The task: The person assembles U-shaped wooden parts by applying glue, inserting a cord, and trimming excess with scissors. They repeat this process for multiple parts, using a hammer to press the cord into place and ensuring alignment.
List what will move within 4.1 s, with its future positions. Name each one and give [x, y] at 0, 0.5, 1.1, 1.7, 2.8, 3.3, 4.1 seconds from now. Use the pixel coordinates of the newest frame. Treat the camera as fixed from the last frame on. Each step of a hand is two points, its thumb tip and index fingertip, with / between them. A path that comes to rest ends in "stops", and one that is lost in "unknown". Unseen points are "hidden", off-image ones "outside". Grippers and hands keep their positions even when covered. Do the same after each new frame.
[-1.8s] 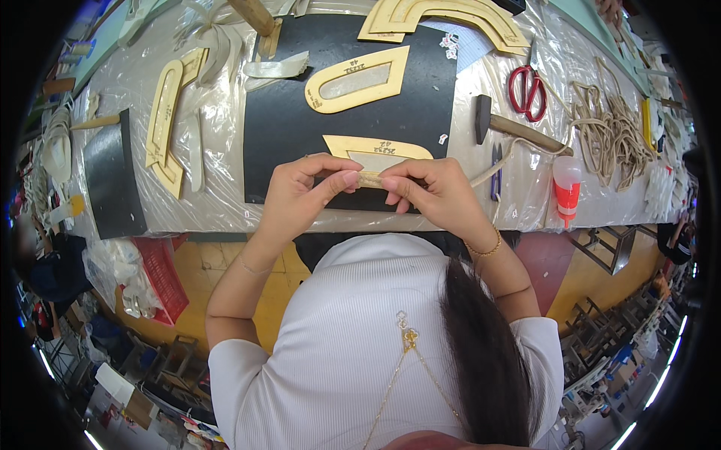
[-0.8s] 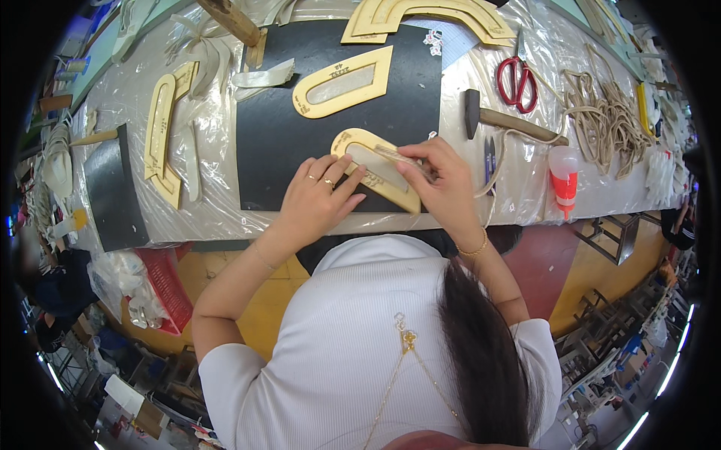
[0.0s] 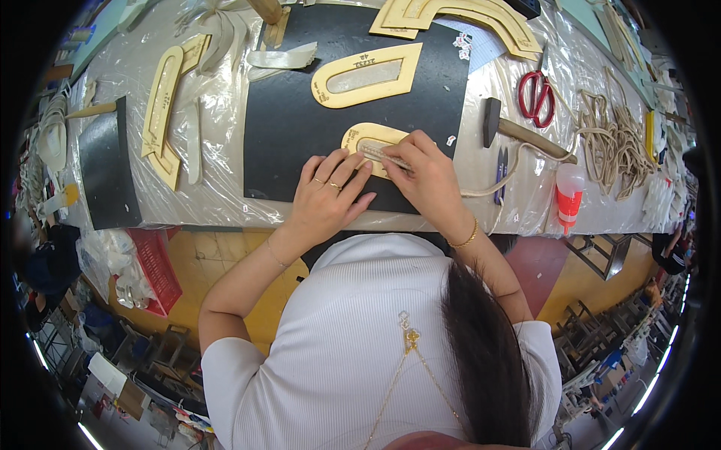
U-shaped wooden template marked 42: [381, 150] [383, 151] [390, 155] [387, 156] [372, 172] [377, 181] [374, 181]
beige braided cord: [388, 157] [389, 157] [404, 160] [400, 161] [412, 142] [415, 155] [415, 148]
red-handled scissors: [539, 84] [539, 84] [539, 84] [539, 84] [564, 95] [494, 211] [471, 181]
left hand: [366, 196]/[366, 167] [365, 194]/[367, 166] [382, 199]/[381, 150] [399, 206]/[405, 160] [390, 174]/[384, 150] [398, 175]/[398, 163] [405, 184]/[402, 161]
right hand: [386, 163]/[389, 153] [388, 160]/[388, 148] [426, 168]/[431, 161] [423, 167]/[431, 163] [544, 117]/[568, 98] [468, 253]/[493, 203] [451, 222]/[483, 168]

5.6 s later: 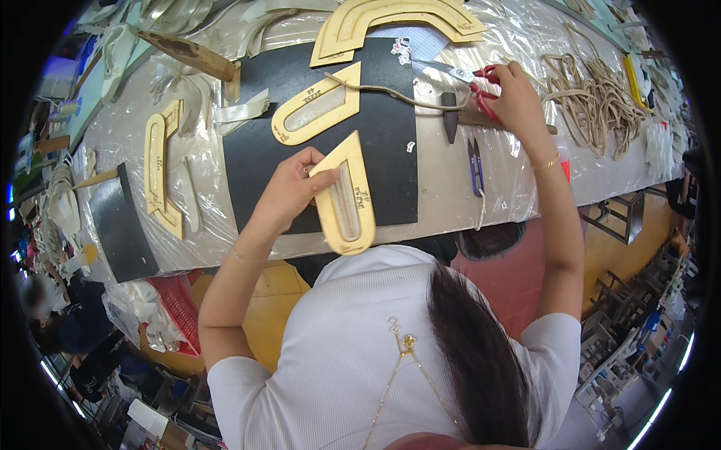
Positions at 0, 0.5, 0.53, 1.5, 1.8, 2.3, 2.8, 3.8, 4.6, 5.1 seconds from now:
U-shaped wooden template marked 42: [344, 197] [358, 184] stops
beige braided cord: [389, 92] [365, 85] [359, 86] [375, 173] [388, 200] [389, 213] [384, 206] [382, 175] [409, 162] [368, 167]
red-handled scissors: [473, 81] [471, 66] stops
left hand: [338, 169]/[329, 171] [321, 195]/[301, 200] [319, 194]/[300, 196] [299, 206]/[288, 172] [381, 211]/[384, 186] [315, 232]/[319, 221] [299, 226]/[293, 208] [216, 241]/[213, 244] [383, 173]/[384, 163] [328, 211]/[329, 186]
right hand: [477, 96]/[489, 72] [376, 94]/[379, 84] [371, 99]/[373, 90] [397, 184]/[391, 160] [389, 202]/[394, 192] [455, 211]/[456, 201] [471, 204]/[471, 191] [544, 141]/[541, 135] [479, 140]/[471, 103] [374, 178]/[372, 158]

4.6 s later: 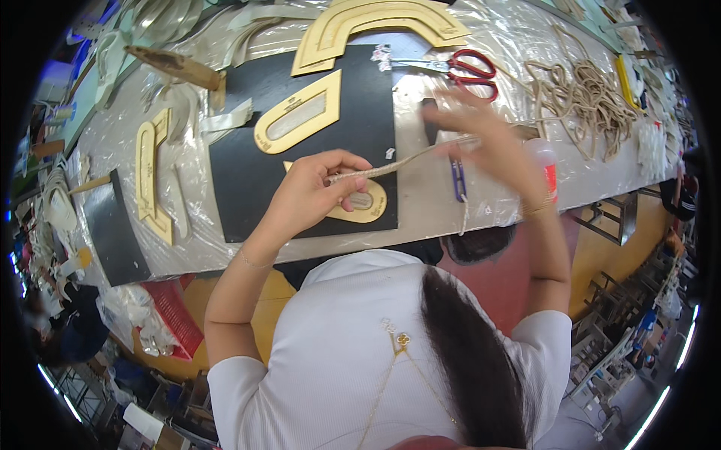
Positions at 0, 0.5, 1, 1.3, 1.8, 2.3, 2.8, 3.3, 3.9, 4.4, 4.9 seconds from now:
U-shaped wooden template marked 42: [351, 198] [338, 191] [331, 182] [331, 179] [331, 180] [330, 181] [333, 178] [331, 179] stops
beige braided cord: [389, 169] [348, 174] [338, 188] [338, 188] [337, 189] [338, 190] [340, 185] [346, 179] [337, 185] stops
left hand: [362, 180]/[364, 170] [311, 217]/[311, 193] [316, 217]/[305, 198] [318, 218]/[310, 200] [317, 219]/[315, 196] [316, 220]/[316, 195] [315, 219]/[306, 198] [312, 218]/[302, 195] [308, 209]/[300, 192] [308, 213]/[316, 191] [310, 218]/[317, 191]
right hand: [460, 145]/[451, 108] [355, 184]/[353, 165] [354, 201]/[352, 188] [354, 200]/[353, 187] [352, 198]/[352, 187] [353, 197]/[353, 187] [355, 192]/[354, 184] [359, 184]/[357, 185] [353, 191]/[350, 181] [352, 190]/[351, 181] [352, 190]/[355, 185]

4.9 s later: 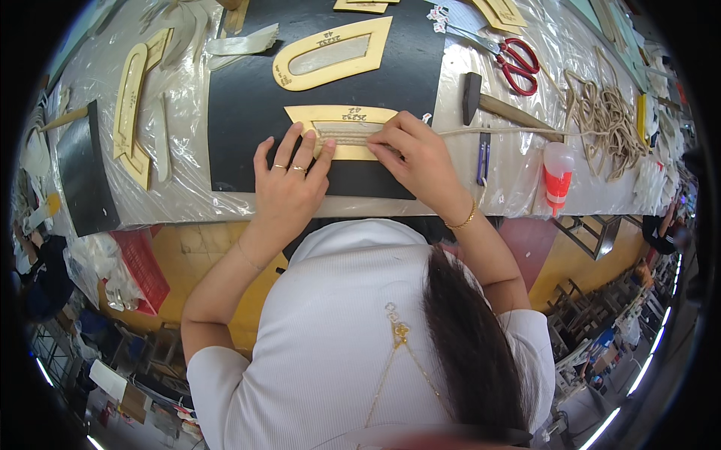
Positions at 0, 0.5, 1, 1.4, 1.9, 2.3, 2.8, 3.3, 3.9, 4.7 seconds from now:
U-shaped wooden template marked 42: [344, 133] [342, 132] [342, 133] [342, 134] [344, 133] [353, 134] [355, 134] [363, 131] [347, 131] [348, 131]
beige braided cord: [356, 139] [355, 141] [354, 140] [354, 141] [354, 145] [382, 103] [379, 86] [384, 92] [353, 124] [350, 126]
left hand: [314, 172]/[331, 143] [316, 173]/[330, 142] [315, 174]/[333, 143] [315, 174]/[332, 142] [315, 168]/[323, 150] [321, 174]/[337, 141] [341, 157]/[347, 133] [362, 128]/[355, 123] [303, 150]/[294, 130] [327, 144]/[327, 121]

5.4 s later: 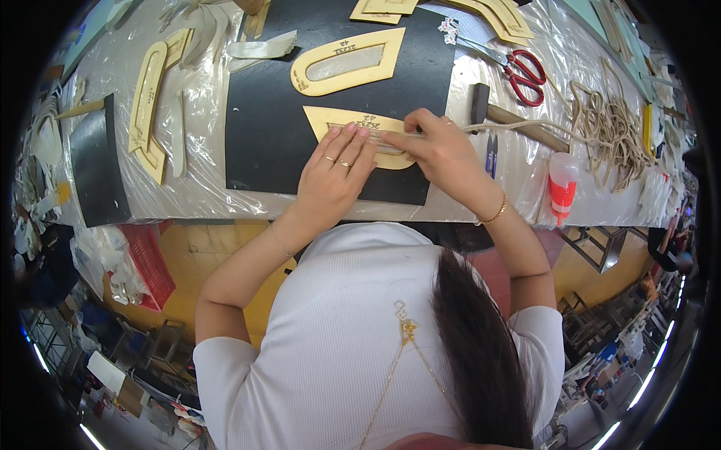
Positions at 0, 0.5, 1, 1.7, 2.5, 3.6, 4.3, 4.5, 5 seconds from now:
U-shaped wooden template marked 42: [364, 136] [363, 139] [373, 153] [371, 151] [375, 153] [391, 142] [382, 131] [382, 127] [387, 128]
beige braided cord: [381, 135] [399, 137] [401, 117] [395, 116] [396, 119] [390, 116] [390, 112] [388, 115] [405, 120]
left hand: [370, 166]/[373, 138] [381, 170]/[390, 135] [368, 168]/[382, 140] [356, 168]/[380, 132] [363, 171]/[380, 136] [368, 150]/[375, 126] [363, 146]/[366, 122] [363, 148]/[366, 113] [371, 149]/[381, 115]
right hand: [412, 148]/[389, 136] [424, 154]/[404, 138] [417, 132]/[388, 124] [414, 120]/[395, 112] [407, 132]/[403, 123] [391, 117]/[391, 108] [389, 130]/[373, 113] [398, 130]/[382, 114] [417, 138]/[393, 122]

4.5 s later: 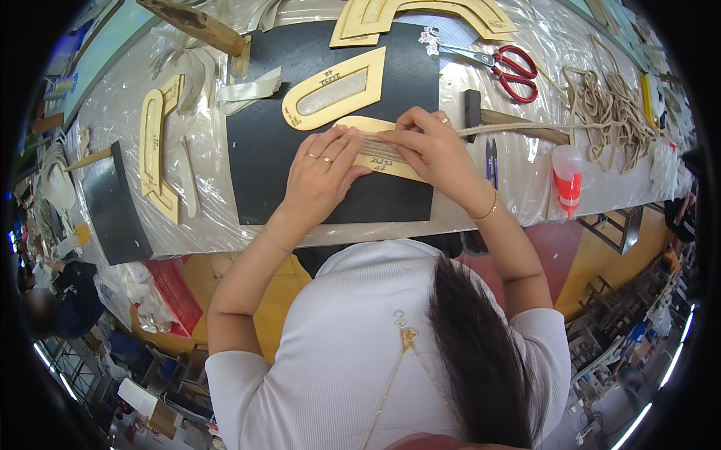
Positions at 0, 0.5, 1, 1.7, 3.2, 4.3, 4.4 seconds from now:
beige braided cord: [380, 141] [396, 142] [421, 144] [474, 140] stops
hammer with wooden handle: [506, 120] [506, 120] [506, 120] [510, 122] [415, 142] [439, 167] [452, 167]
left hand: [363, 171]/[361, 137] [371, 171]/[375, 137] [383, 168]/[397, 134] [358, 171]/[358, 139] [356, 178]/[362, 147] [362, 141]/[365, 121] [362, 143]/[364, 125]
right hand: [394, 149]/[376, 137] [414, 154]/[388, 142] [445, 157]/[417, 145] [490, 120]/[486, 101] [382, 142]/[367, 121] [415, 157]/[402, 139] [422, 161]/[410, 143]

